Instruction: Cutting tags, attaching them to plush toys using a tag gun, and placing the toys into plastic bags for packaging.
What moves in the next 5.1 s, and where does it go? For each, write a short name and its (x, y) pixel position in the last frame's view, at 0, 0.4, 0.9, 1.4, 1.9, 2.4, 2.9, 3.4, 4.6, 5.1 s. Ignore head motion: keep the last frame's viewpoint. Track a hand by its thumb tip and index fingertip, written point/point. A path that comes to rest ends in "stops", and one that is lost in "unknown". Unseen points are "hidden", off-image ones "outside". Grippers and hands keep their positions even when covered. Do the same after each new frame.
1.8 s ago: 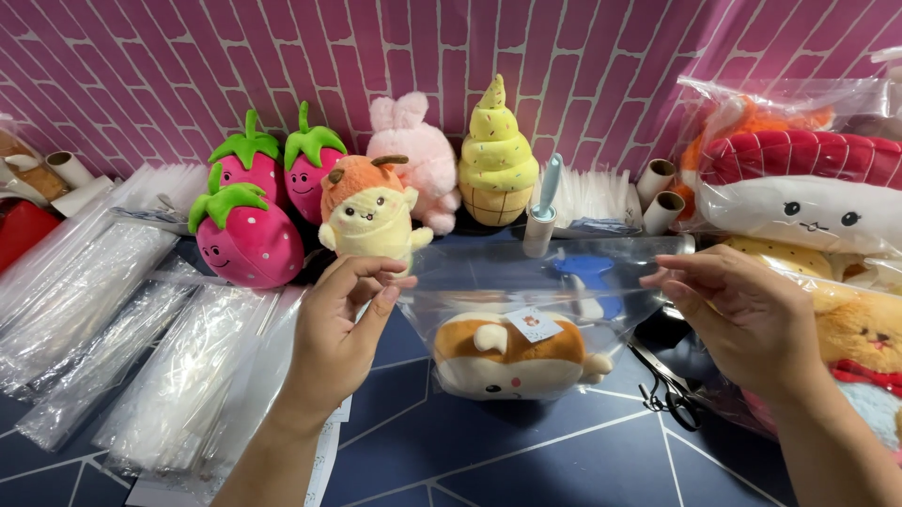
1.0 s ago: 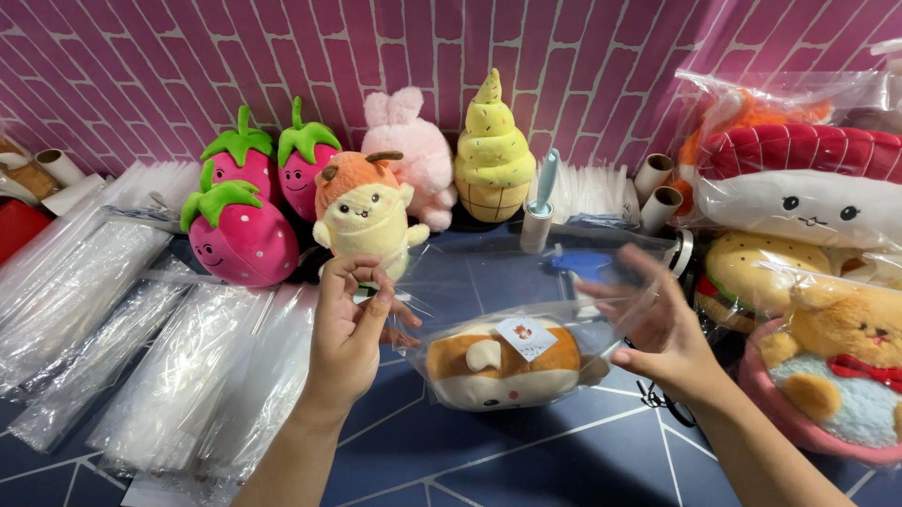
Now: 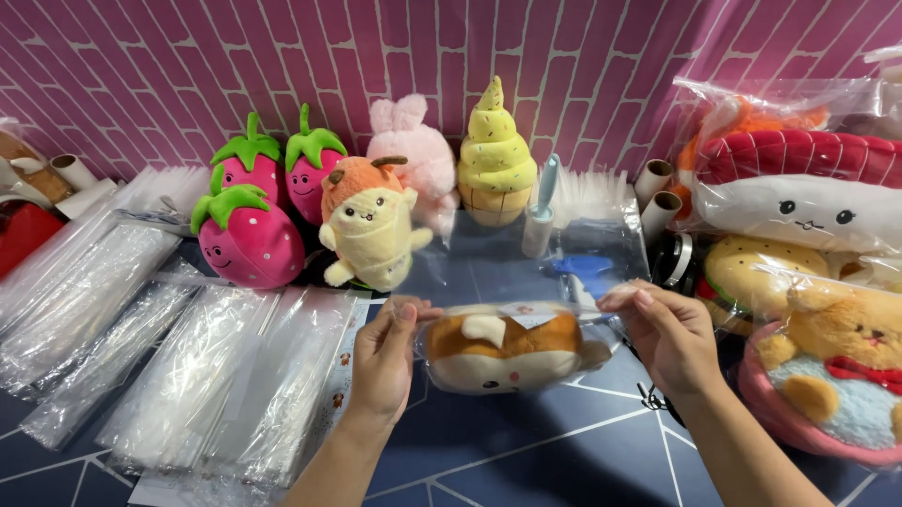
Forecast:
bread plush toy in clear plastic bag: (505, 349) (495, 364) (495, 366) (495, 392) (496, 392) (495, 396) (495, 400) (495, 402) (493, 408) (489, 364)
left hand: (409, 308)/(426, 316) (407, 364)/(426, 343) (396, 380)/(400, 367) (411, 450)/(420, 428) (409, 447)/(407, 452) (425, 500)/(399, 505) (404, 453)/(428, 453) (426, 475)/(426, 464) outside/(422, 485) (404, 361)/(404, 363)
right hand: (639, 296)/(612, 307) (616, 339)/(624, 313) (638, 350)/(629, 339) (640, 422)/(625, 400) (626, 426)/(619, 417) (658, 428)/(645, 423) (656, 409)/(626, 417) (628, 459)/(605, 428) (611, 481)/(596, 456) (617, 350)/(610, 347)

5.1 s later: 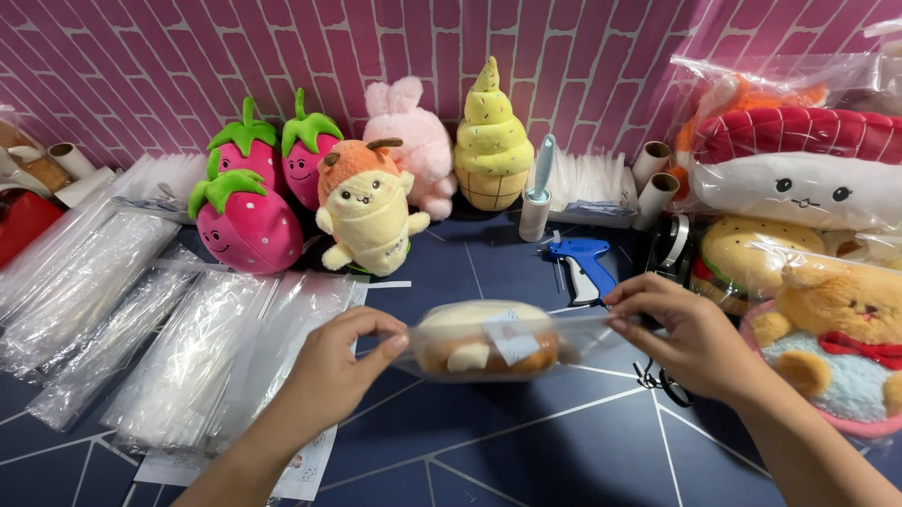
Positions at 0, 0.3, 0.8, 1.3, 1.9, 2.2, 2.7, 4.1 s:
bread plush toy in clear plastic bag: (486, 341) (488, 312) (497, 310) (495, 313) (502, 322) (496, 317) stops
left hand: (402, 338)/(403, 341) (389, 250)/(402, 247) (385, 260)/(404, 261) (409, 287)/(415, 275) (396, 265)/(414, 248) (388, 269)/(413, 268) (411, 298)/(421, 290) (421, 293)/(425, 291)
right hand: (613, 326)/(606, 325) (622, 247)/(606, 228) (629, 243)/(602, 246) (596, 275)/(583, 258) (619, 249)/(602, 229) (620, 254)/(593, 240) (587, 290)/(581, 283) (574, 291)/(570, 286)

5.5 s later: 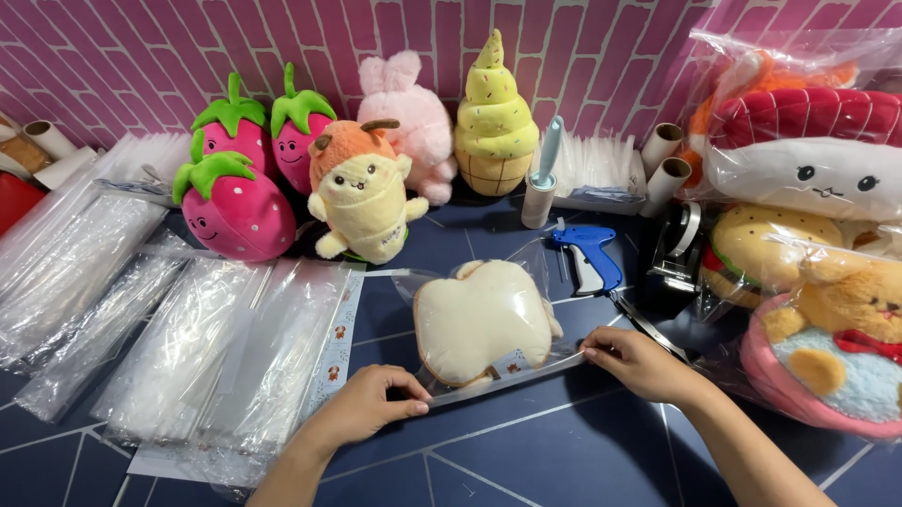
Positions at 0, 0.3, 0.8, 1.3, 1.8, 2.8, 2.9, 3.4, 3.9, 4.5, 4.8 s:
bread plush toy in clear plastic bag: (482, 325) (488, 325) (485, 311) (481, 308) stops
left hand: (429, 409)/(430, 408) (434, 397)/(437, 405) (446, 386)/(433, 376) (444, 385)/(429, 384) (445, 385)/(431, 380) (446, 386)/(434, 380) (445, 386)/(433, 380) (444, 386)/(432, 379) (440, 380)/(428, 372) (438, 379)/(424, 368) (438, 377)/(424, 367)
right hand: (584, 350)/(587, 364) (584, 348)/(589, 353) (578, 322)/(591, 321) (654, 299)/(659, 304) (687, 272)/(682, 281) (687, 286)/(686, 297) (684, 294)/(685, 302) (672, 293)/(669, 306) (650, 309)/(651, 317) (562, 338)/(560, 347) (559, 339)/(559, 337)

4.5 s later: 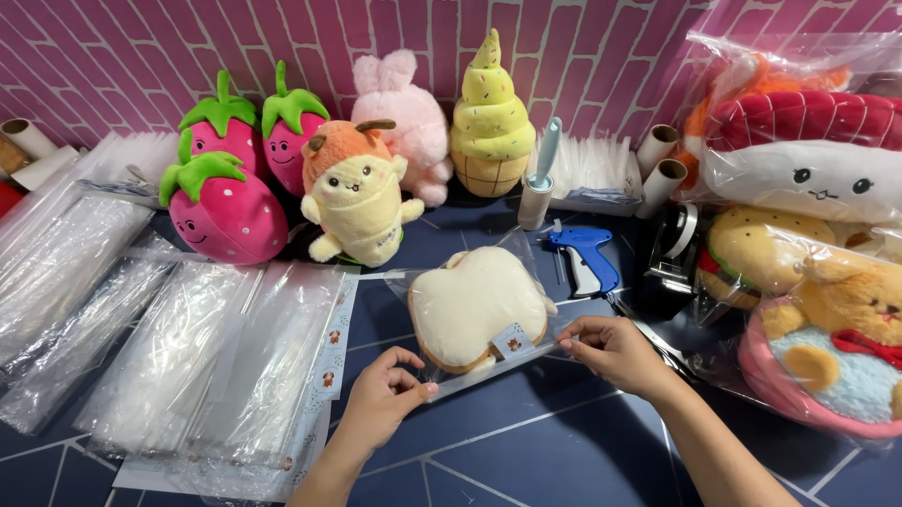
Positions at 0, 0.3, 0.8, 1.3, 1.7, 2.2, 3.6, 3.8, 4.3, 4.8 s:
right hand: (561, 342)/(559, 351) (558, 343)/(557, 341) (551, 328)/(561, 309) (548, 309)/(574, 328) (661, 284)/(669, 291) (685, 276)/(678, 281) (669, 300)/(668, 313) (667, 314)/(664, 321) (472, 370)/(472, 375) (463, 367)/(460, 369)

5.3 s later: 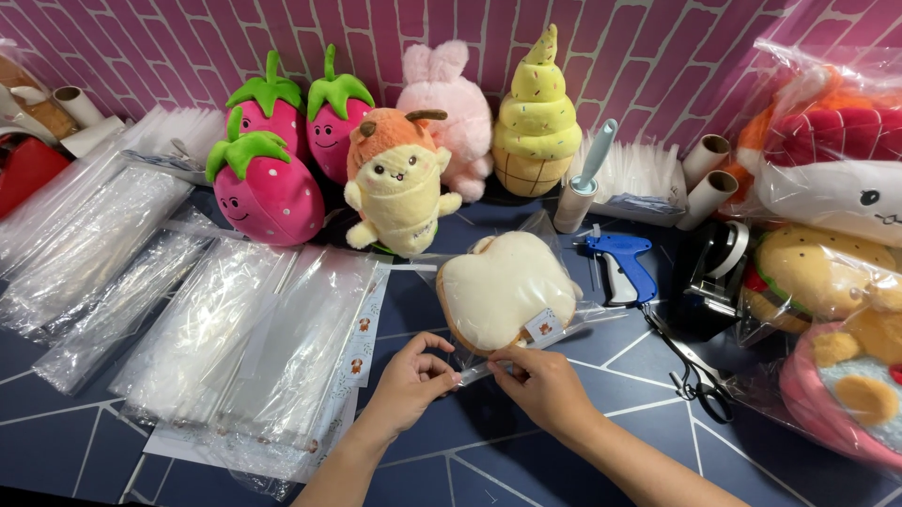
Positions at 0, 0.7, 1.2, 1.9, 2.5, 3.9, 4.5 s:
bread plush toy in clear plastic bag: (506, 294) (504, 289) (502, 287) (506, 288) (505, 286) (549, 328) (540, 347)
left hand: (462, 374)/(453, 355) (460, 374)/(452, 352) (442, 358)/(440, 343) (475, 349)/(449, 299) (469, 344)/(447, 290) (524, 320)/(505, 291) (491, 269)/(504, 271)
right hand: (494, 370)/(492, 363) (502, 328)/(524, 344) (542, 334)/(545, 321) (572, 330)/(579, 305) (561, 321)/(574, 318) (577, 327)/(573, 318) (619, 299)/(594, 299)

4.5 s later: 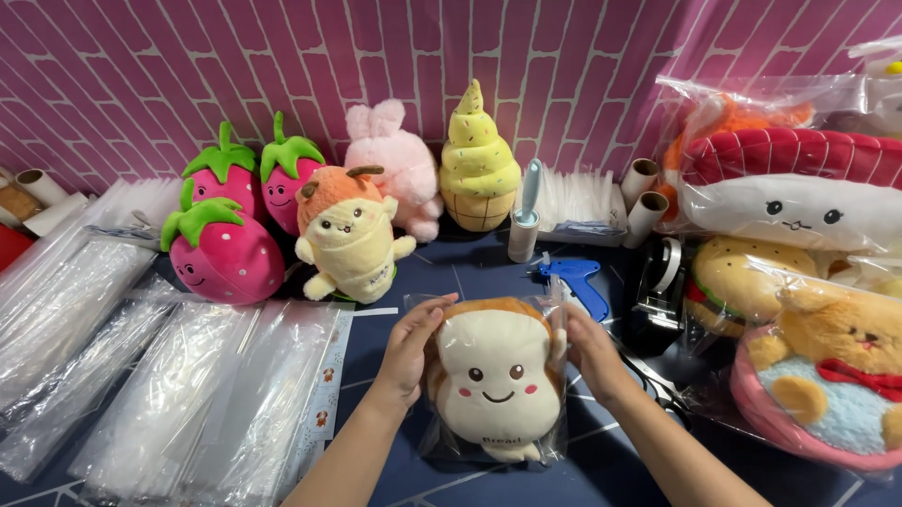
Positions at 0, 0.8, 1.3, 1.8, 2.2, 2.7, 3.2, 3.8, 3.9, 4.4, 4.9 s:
bread plush toy in clear plastic bag: (495, 377) (496, 396) (499, 390) (503, 399) (504, 393) (466, 337) (448, 329) (449, 337) (447, 339) (445, 327) (456, 339)
left hand: (439, 306)/(454, 306) (418, 311)/(448, 302) (411, 316)/(442, 311) (416, 317)/(449, 313) (414, 310)/(450, 304) (365, 281)/(396, 276) (341, 275)/(372, 264) (343, 274)/(377, 267) (341, 274)/(375, 267) (331, 273)/(363, 263) (346, 277)/(381, 270)
right hand: (563, 322)/(544, 324) (573, 309)/(569, 313) (596, 284)/(586, 285) (599, 277)/(591, 296) (571, 295)/(566, 306) (558, 397)/(543, 386) (548, 390)/(546, 401) (539, 393)/(530, 371) (541, 396)/(530, 371) (539, 415)/(523, 406) (538, 407)/(541, 421)

